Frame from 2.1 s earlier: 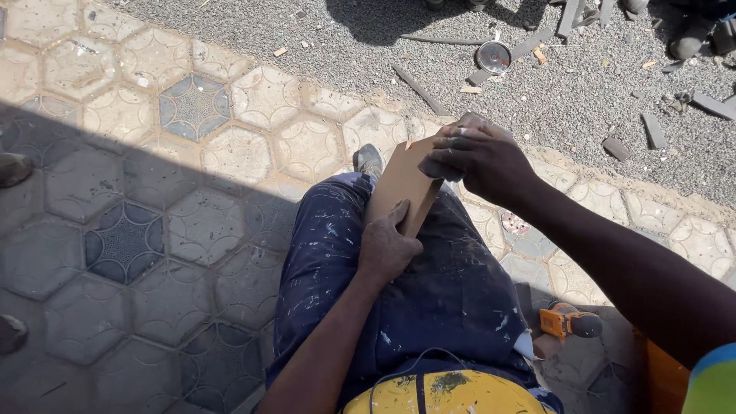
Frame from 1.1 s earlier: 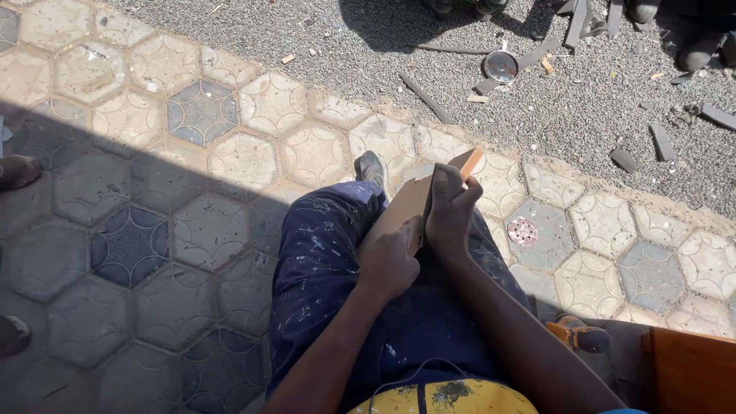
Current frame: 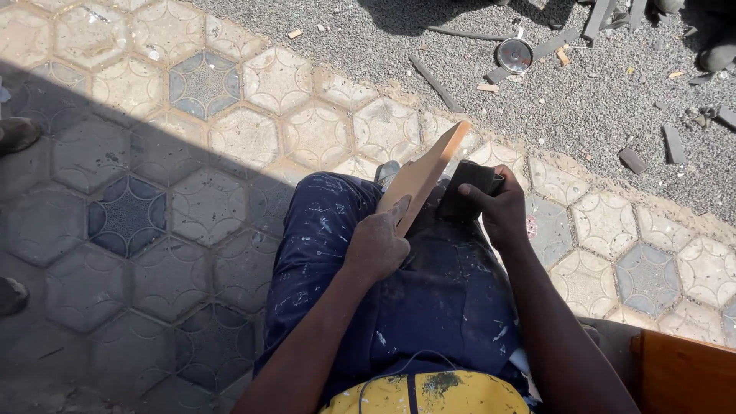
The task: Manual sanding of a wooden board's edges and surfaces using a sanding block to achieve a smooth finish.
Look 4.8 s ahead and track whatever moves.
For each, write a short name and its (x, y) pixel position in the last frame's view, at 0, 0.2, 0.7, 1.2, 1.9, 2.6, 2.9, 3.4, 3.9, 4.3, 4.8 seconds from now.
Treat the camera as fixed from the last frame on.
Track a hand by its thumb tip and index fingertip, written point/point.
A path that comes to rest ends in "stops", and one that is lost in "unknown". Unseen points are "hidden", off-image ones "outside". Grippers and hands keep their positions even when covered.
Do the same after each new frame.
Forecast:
dark and teal sandpaper block: (467, 191) (454, 192) (460, 160) (436, 207) (468, 149) (439, 203) (437, 220) (438, 209) (447, 161) (503, 158) (463, 180)
left hand: (394, 243)/(402, 199) (395, 242)/(401, 197) (397, 244)/(403, 201) (398, 245)/(406, 209) (396, 245)/(406, 201) (394, 245)/(406, 203) (397, 246)/(407, 208) (394, 248)/(407, 203) (396, 249)/(407, 205) (400, 251)/(408, 216) (402, 252)/(413, 210)
right hand: (456, 190)/(478, 183) (436, 194)/(456, 174) (439, 158)/(462, 150) (414, 204)/(441, 201) (477, 168)/(459, 131) (434, 224)/(430, 189) (441, 238)/(423, 204) (437, 224)/(428, 192) (467, 162)/(461, 166) (491, 165)/(492, 151) (449, 204)/(470, 160)

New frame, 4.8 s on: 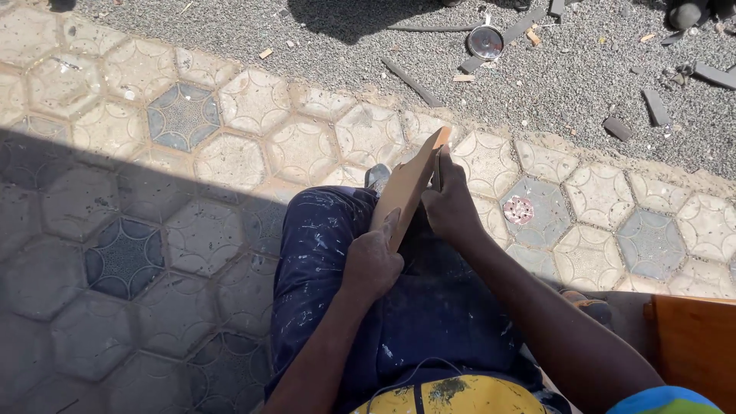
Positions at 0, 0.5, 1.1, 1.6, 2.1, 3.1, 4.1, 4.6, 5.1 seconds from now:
light brown wooden board: (408, 186) (404, 190) (403, 189) (399, 191) (398, 191) (397, 191) (395, 185) (394, 192) (392, 197)
dark and teal sandpaper block: (438, 173) (442, 124) (455, 120) (436, 175) (434, 178) (437, 182) (421, 214) (442, 174) (453, 163)
left hand: (390, 256)/(395, 211) (388, 260)/(392, 210) (384, 258)/(390, 212) (385, 256)/(389, 212) (388, 254)/(388, 209) (382, 255)/(387, 211) (380, 252)/(383, 216) (376, 259)/(380, 215) (376, 260)/(380, 220)
right hand: (429, 199)/(442, 151) (445, 126)/(428, 116) (470, 144)/(448, 106) (429, 163)/(445, 142) (421, 161)/(445, 145) (413, 173)/(438, 173) (391, 212)/(417, 207) (413, 163)/(439, 164) (428, 148)/(452, 151)

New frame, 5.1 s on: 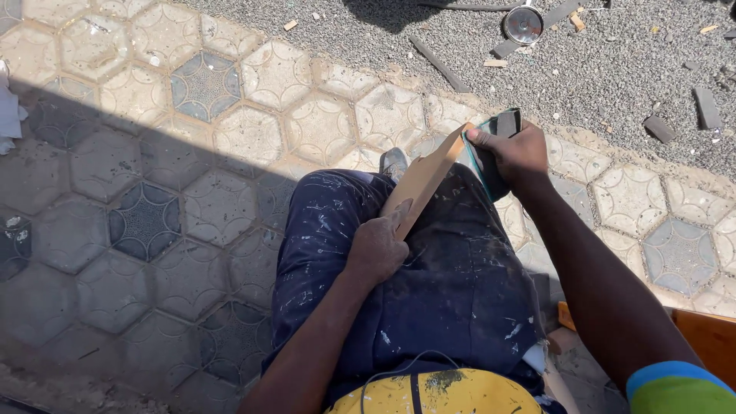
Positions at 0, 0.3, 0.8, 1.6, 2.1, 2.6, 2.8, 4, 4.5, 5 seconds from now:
dark and teal sandpaper block: (491, 153) (486, 152) (474, 160) (432, 194) (495, 109) (515, 115) (506, 146) (500, 152) (462, 188) (516, 119)
right hand: (467, 135)/(491, 141) (460, 131)/(485, 137) (449, 149)/(477, 153) (418, 168)/(446, 177) (483, 95)/(511, 84) (492, 101)/(524, 97) (473, 148)/(501, 147) (474, 134)/(499, 139) (439, 174)/(464, 173) (489, 98)/(517, 106)

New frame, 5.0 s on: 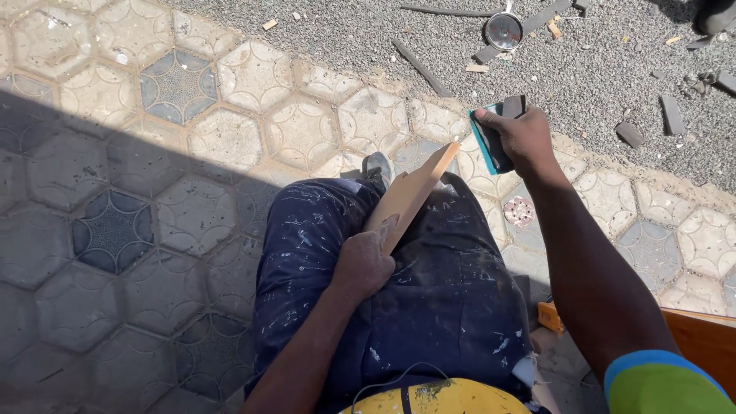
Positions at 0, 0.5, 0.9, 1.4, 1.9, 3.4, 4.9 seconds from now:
light brown wooden board: (409, 198) (406, 205) (405, 206) (398, 203) (399, 199) (370, 157) (431, 201)
dark and teal sandpaper block: (497, 135) (461, 151) (460, 158) (431, 200) (450, 174) (437, 204) (487, 165)
left hand: (385, 257)/(392, 219) (385, 263)/(396, 222) (386, 261)/(395, 221) (382, 254)/(389, 221) (381, 251)/(389, 216) (335, 204)/(349, 167) (408, 266)/(418, 218)
right hand: (471, 114)/(497, 122) (433, 154)/(462, 134) (441, 135)/(478, 134) (403, 191)/(442, 178) (424, 156)/(463, 155) (417, 183)/(443, 181) (500, 139)/(497, 146)

